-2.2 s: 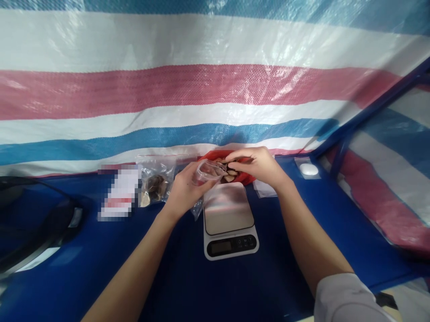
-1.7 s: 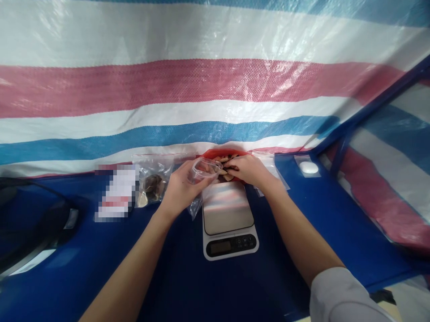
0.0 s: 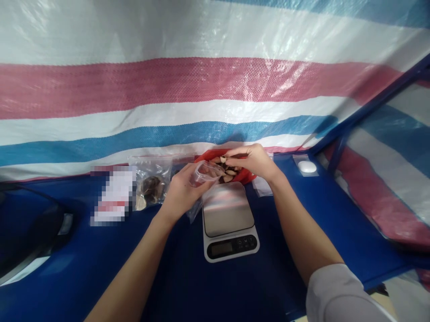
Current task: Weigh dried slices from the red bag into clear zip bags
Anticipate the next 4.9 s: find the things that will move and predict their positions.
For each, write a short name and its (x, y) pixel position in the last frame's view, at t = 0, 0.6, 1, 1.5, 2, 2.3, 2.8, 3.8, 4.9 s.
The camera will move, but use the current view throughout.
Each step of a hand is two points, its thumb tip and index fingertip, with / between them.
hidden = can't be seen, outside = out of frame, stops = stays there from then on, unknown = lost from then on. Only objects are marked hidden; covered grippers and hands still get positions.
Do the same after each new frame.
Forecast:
clear zip bag with pale dried slices: (202, 184) (205, 194) (205, 192) (202, 185) (195, 185) (196, 186) (197, 186) (207, 182) (203, 190)
left hand: (217, 180)/(211, 164) (225, 187)/(221, 170) (223, 185)/(217, 161) (217, 180)/(209, 159) (207, 176)/(198, 158) (207, 176)/(198, 157) (209, 177)/(200, 159) (219, 184)/(215, 165) (219, 187)/(215, 161)
right hand: (225, 162)/(222, 159) (217, 177)/(211, 184) (213, 178)/(204, 184) (218, 171)/(209, 171) (221, 171)/(219, 172) (221, 173)/(215, 171) (221, 168)/(218, 165) (225, 172)/(218, 164) unknown

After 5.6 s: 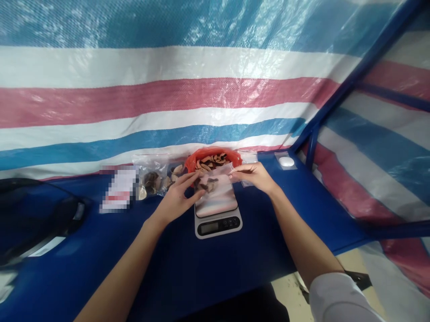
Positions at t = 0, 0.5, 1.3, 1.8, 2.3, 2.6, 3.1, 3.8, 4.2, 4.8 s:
left hand: (205, 191)/(202, 173) (205, 196)/(206, 182) (189, 206)/(188, 191) (189, 206)/(188, 191) (190, 207)/(189, 192) (189, 206)/(189, 192) (196, 193)/(197, 181) (206, 191)/(208, 181) (213, 174)/(214, 169) (217, 168)/(216, 170)
right hand: (232, 177)/(229, 174) (237, 183)/(234, 182) (244, 194)/(240, 183) (244, 194)/(241, 183) (244, 195)/(240, 183) (245, 194)/(241, 183) (239, 180)/(237, 173) (235, 187)/(235, 180) (229, 180)/(225, 175) (231, 168)/(227, 163)

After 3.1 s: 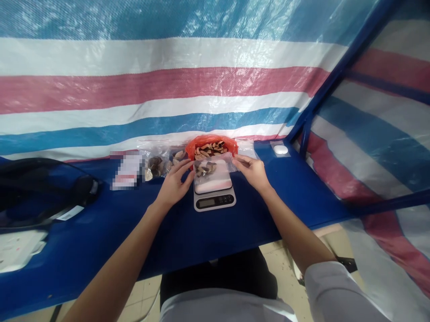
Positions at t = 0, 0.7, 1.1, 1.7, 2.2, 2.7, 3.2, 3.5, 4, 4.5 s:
left hand: (194, 172)/(195, 163) (202, 170)/(205, 164) (209, 155)/(210, 152) (212, 148)/(211, 152) (206, 149)/(202, 156) (203, 148)/(202, 153) (198, 151)/(198, 154) (200, 155)/(199, 157) (200, 156)/(199, 158) (208, 152)/(206, 156)
right hand: (232, 162)/(232, 157) (228, 167)/(229, 162) (222, 158)/(219, 155) (223, 147)/(220, 144) (221, 146)/(221, 148) (219, 147)/(219, 150) (220, 149)/(220, 153) (219, 150)/(220, 154) (216, 152)/(218, 157) (219, 150)/(219, 154)

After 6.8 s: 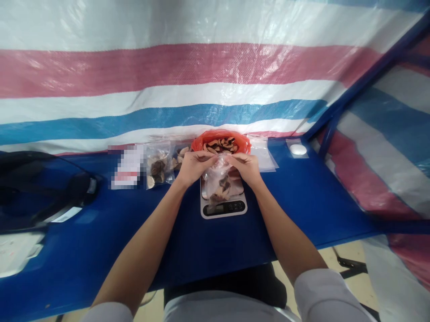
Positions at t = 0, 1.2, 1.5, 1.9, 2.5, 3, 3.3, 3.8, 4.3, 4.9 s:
clear zip bag with pale dried slices: (219, 181) (219, 177) (220, 177) (220, 178) (220, 178) (218, 174) (206, 171) (185, 156) (181, 153) (179, 153)
clear zip bag with dark round slices: (159, 166) (159, 166) (159, 166) (159, 166) (159, 166) (159, 166) (159, 166) (159, 166) (146, 159) (149, 154)
left hand: (221, 159)/(218, 157) (217, 156)/(214, 158) (216, 155)/(214, 158) (217, 156)/(215, 158) (218, 157)/(216, 157) (206, 151)/(207, 157) (183, 148)/(187, 153) (153, 150)/(155, 141) (143, 136)/(152, 139) (148, 131)/(154, 129)
right hand: (224, 157)/(225, 160) (222, 153)/(221, 155) (223, 153)/(222, 156) (220, 154)/(221, 159) (223, 155)/(221, 159) (222, 155)/(221, 155) (209, 160)/(209, 159) (187, 146)/(187, 147) (180, 140)/(180, 143) (184, 140)/(182, 134)

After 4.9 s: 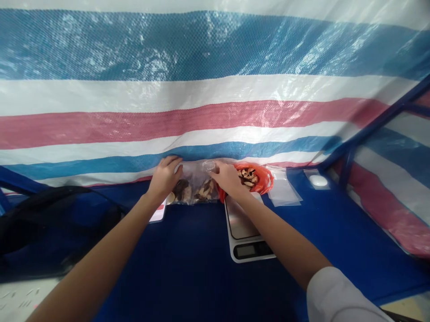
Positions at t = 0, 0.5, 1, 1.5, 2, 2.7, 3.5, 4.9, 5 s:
empty clear zip bag: hidden hidden hidden hidden hidden (283, 184) (283, 184) (285, 209) (278, 210)
left hand: (181, 165)/(185, 161) (189, 189)/(193, 177) (192, 186)/(194, 176) (215, 209)/(215, 196) (221, 220)/(218, 205) (222, 221)/(219, 204) (223, 222)/(220, 205) (251, 208)/(248, 201) (254, 202)/(249, 196)
right hand: (212, 171)/(210, 165) (198, 193)/(197, 179) (199, 191)/(198, 180) (255, 200)/(248, 190) (276, 205)/(271, 194) (276, 206)/(270, 194) (280, 205)/(275, 192) (289, 205)/(275, 198) (284, 205)/(270, 198)

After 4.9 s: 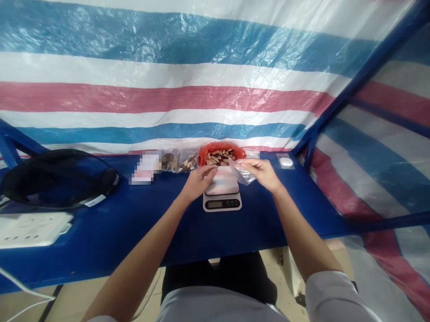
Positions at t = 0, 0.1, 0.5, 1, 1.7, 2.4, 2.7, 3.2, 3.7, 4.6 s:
empty clear zip bag: (243, 172) (237, 172) (223, 172) (212, 164) (213, 162) (207, 174) (210, 170) (207, 173) (209, 171) (217, 167)
left hand: (217, 170)/(218, 168) (219, 166)/(220, 165) (216, 159)/(221, 160) (205, 152)/(205, 153) (207, 151)/(206, 152) (209, 156)/(208, 159) (208, 154)/(205, 156) (212, 153)/(211, 161) (208, 159)/(205, 165) (223, 171)/(212, 148)
right hand: (240, 164)/(235, 163) (236, 163)/(231, 163) (228, 159)/(223, 161) (231, 158)/(226, 159) (216, 149)/(217, 151) (215, 156)/(214, 156) (217, 154)/(217, 157) (213, 158)/(212, 160) (215, 157)/(217, 161) (215, 156)/(216, 160)

